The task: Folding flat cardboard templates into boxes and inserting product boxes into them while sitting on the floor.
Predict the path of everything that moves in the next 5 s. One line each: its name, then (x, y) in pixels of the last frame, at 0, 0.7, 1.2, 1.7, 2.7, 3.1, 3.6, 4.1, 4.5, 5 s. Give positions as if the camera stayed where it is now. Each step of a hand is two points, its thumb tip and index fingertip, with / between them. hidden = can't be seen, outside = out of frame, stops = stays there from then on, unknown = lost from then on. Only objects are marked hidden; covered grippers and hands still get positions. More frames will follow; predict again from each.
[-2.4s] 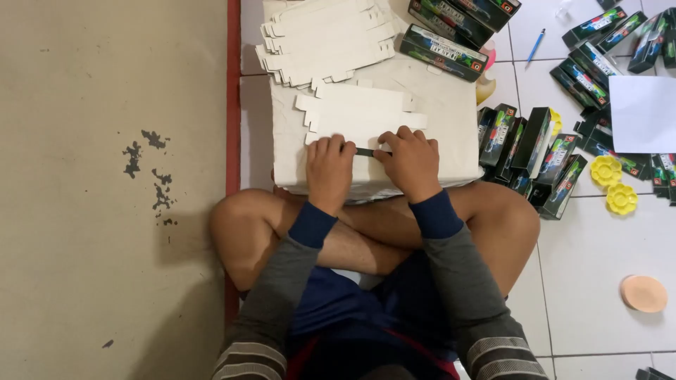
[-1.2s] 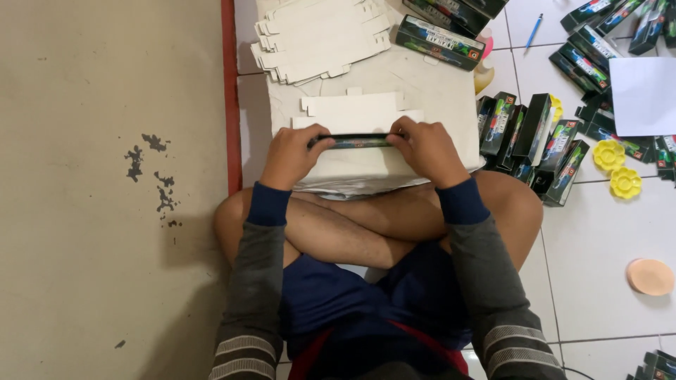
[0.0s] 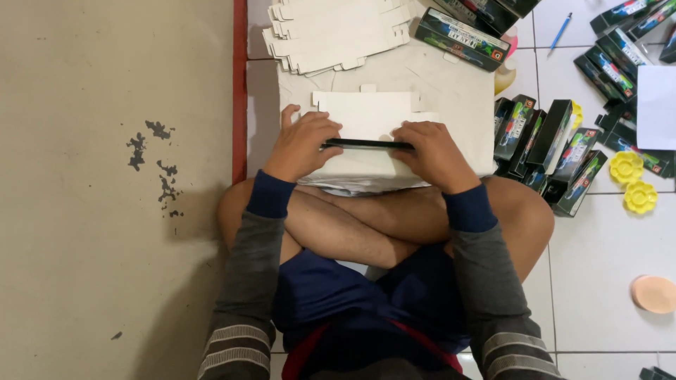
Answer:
cardboard box template, white inside with black printed outside: (365, 127) (368, 113) (366, 116) (368, 114) (372, 132) (372, 103) (374, 102) (371, 125) (370, 129) (378, 120)
left hand: (344, 151)/(336, 142) (328, 115)/(334, 112) (355, 140)/(351, 118) (364, 141)/(363, 113) (329, 141)/(338, 123) (337, 104)/(307, 56) (337, 105)/(323, 78) (329, 123)/(333, 114) (303, 129)/(333, 119) (380, 142)/(384, 116)
right hand: (397, 156)/(398, 144) (406, 117)/(407, 113) (393, 132)/(379, 120) (384, 132)/(374, 115) (423, 145)/(410, 138) (404, 118)/(417, 105) (405, 114)/(421, 114) (424, 128)/(400, 114) (428, 142)/(401, 130) (389, 144)/(393, 122)

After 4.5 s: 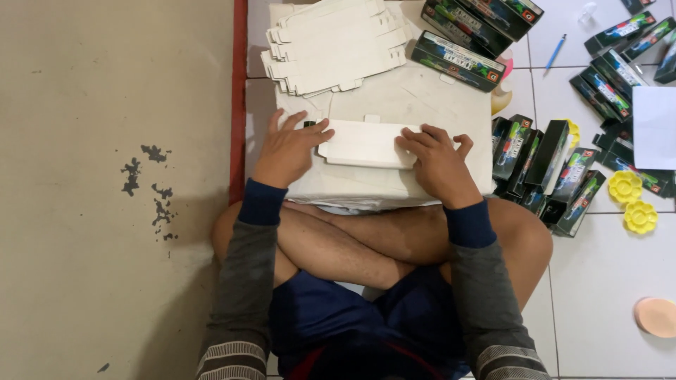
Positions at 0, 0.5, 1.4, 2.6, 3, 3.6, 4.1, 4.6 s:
cardboard box template, white inside with black printed outside: (369, 144) (376, 134) (380, 139) (375, 145) (377, 143) (380, 139) (380, 140) (383, 144)
left hand: (303, 144)/(332, 134) (379, 156)/(382, 130) (375, 151)/(383, 133) (369, 149)/(376, 131) (371, 148)/(377, 130) (373, 146)/(376, 123) (382, 149)/(377, 128) (383, 150)/(379, 129)
right hand: (426, 156)/(399, 145) (387, 158)/(391, 136) (385, 146)/(396, 129) (379, 149)/(390, 134) (381, 149)/(391, 133) (384, 144)/(395, 130) (403, 127)/(404, 128) (405, 132)/(408, 131)

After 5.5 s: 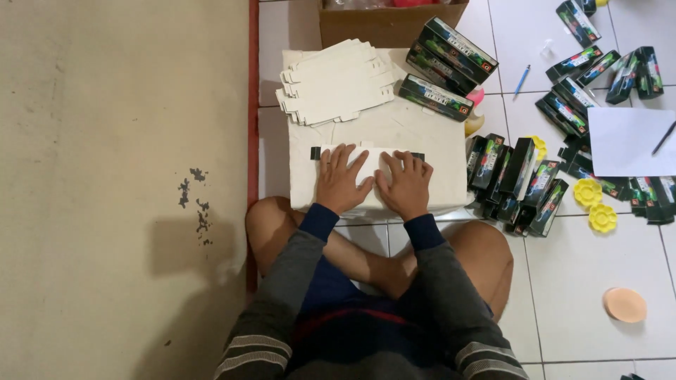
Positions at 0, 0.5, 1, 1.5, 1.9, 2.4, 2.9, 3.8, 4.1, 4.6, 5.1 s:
cardboard box template, white inside with black printed outside: (369, 164) (371, 165) (370, 170) (379, 168) (385, 153) (395, 149) (387, 146) (390, 156) (389, 154) (385, 165) (379, 161)
left hand: (371, 178)/(366, 153) (372, 176)/(368, 152) (361, 194)/(362, 158) (359, 177)/(356, 158) (384, 165)/(383, 159) (373, 170)/(370, 141) (351, 157)/(359, 153) (356, 184)/(365, 172) (352, 176)/(355, 173) (350, 168)/(351, 156) (358, 182)/(344, 175)
right hand: (376, 170)/(384, 155) (378, 174)/(385, 156) (372, 187)/(385, 158) (408, 171)/(428, 144) (392, 156)/(411, 128) (402, 156)/(444, 128) (410, 149)/(418, 139) (383, 184)/(378, 181) (403, 185)/(403, 176) (411, 181)/(414, 167) (394, 203)/(392, 198)

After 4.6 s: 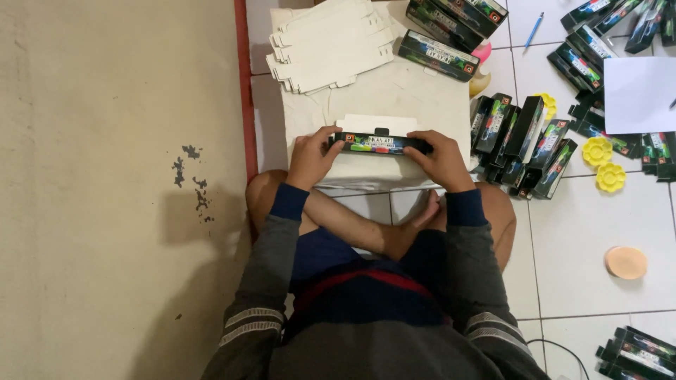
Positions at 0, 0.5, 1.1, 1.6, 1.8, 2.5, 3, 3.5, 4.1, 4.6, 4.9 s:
cardboard box template, white inside with black printed outside: (378, 137) (372, 133) (368, 146) (379, 152) (376, 161) (378, 164) (374, 166) (368, 169) (353, 144) (380, 115) (379, 103)
left hand: (343, 143)/(342, 130) (351, 156)/(338, 150) (355, 148)/(356, 134) (365, 120)/(369, 104) (370, 124)/(371, 108) (374, 132)/(369, 112) (368, 135)/(367, 116) (361, 127)/(360, 112) (365, 139)/(363, 116) (366, 134)/(362, 106) (365, 151)/(360, 115)
right hand: (405, 152)/(409, 137) (389, 176)/(387, 171) (389, 125)/(421, 81) (388, 114)/(392, 108) (385, 115)/(383, 109) (380, 116)/(375, 111) (375, 121)/(373, 117) (378, 123)/(375, 115) (385, 125)/(384, 120) (382, 138)/(382, 143) (379, 125)/(380, 139)

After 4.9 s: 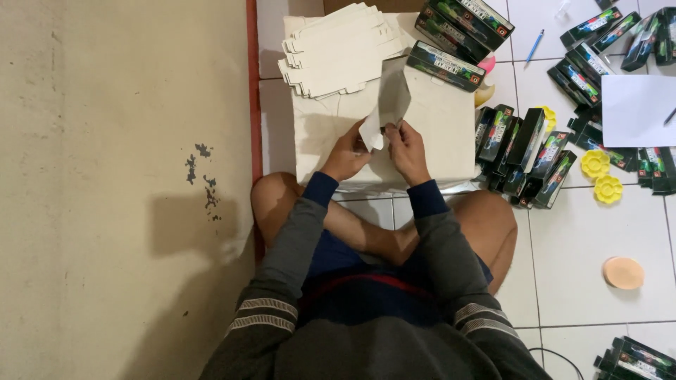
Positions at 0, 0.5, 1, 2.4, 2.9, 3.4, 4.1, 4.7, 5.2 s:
cardboard box template, white inside with black printed outside: (389, 106) (353, 126) (361, 143) (389, 116) (369, 100) (381, 112) (378, 119) (380, 112) (380, 110)
left hand: (372, 153)/(369, 116) (372, 142)/(363, 141) (361, 141)/(365, 144) (331, 119)/(360, 106) (347, 129)/(360, 124) (361, 137)/(370, 129) (359, 134)/(368, 126) (357, 132)/(368, 126) (354, 129)/(366, 126)
right hand: (389, 127)/(390, 141) (380, 137)/(377, 141) (383, 142)/(383, 146) (386, 136)/(376, 147) (402, 113)/(394, 136) (397, 91)/(408, 60) (395, 90)/(393, 75) (405, 84)/(396, 64) (405, 83)/(403, 63)

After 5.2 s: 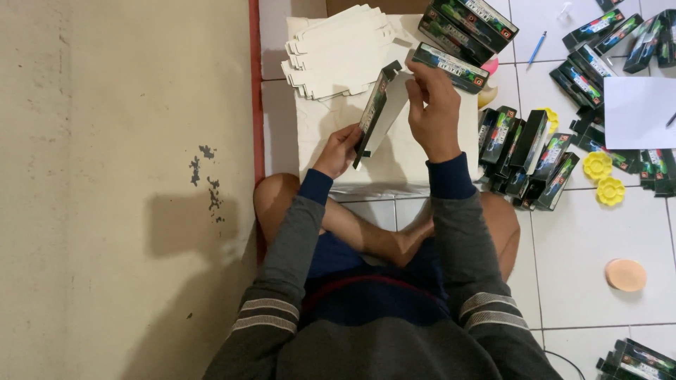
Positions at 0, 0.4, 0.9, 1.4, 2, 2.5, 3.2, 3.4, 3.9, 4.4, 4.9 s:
cardboard box template, white inside with black printed outside: (383, 111) (383, 115) (385, 122) (382, 135) (376, 164) (370, 164) (369, 161) (369, 163) (361, 164) (351, 141) (345, 136)
left hand: (357, 131)/(368, 127) (360, 131)/(369, 125) (361, 133)/(370, 137) (361, 134)/(372, 127) (361, 134)/(367, 119) (352, 129)/(362, 123) (347, 127)/(358, 123) (337, 132)/(359, 123) (340, 125)/(347, 118) (351, 127)/(356, 109) (375, 138)/(365, 113)
right hand: (409, 84)/(408, 64) (407, 88)/(410, 72) (414, 91)/(402, 77) (414, 98)/(399, 91) (382, 120)/(370, 106) (372, 124)/(363, 119) (369, 123)/(360, 117) (367, 124)/(361, 121) (367, 124)/(363, 124) (385, 117)/(381, 122) (382, 126)/(378, 127)

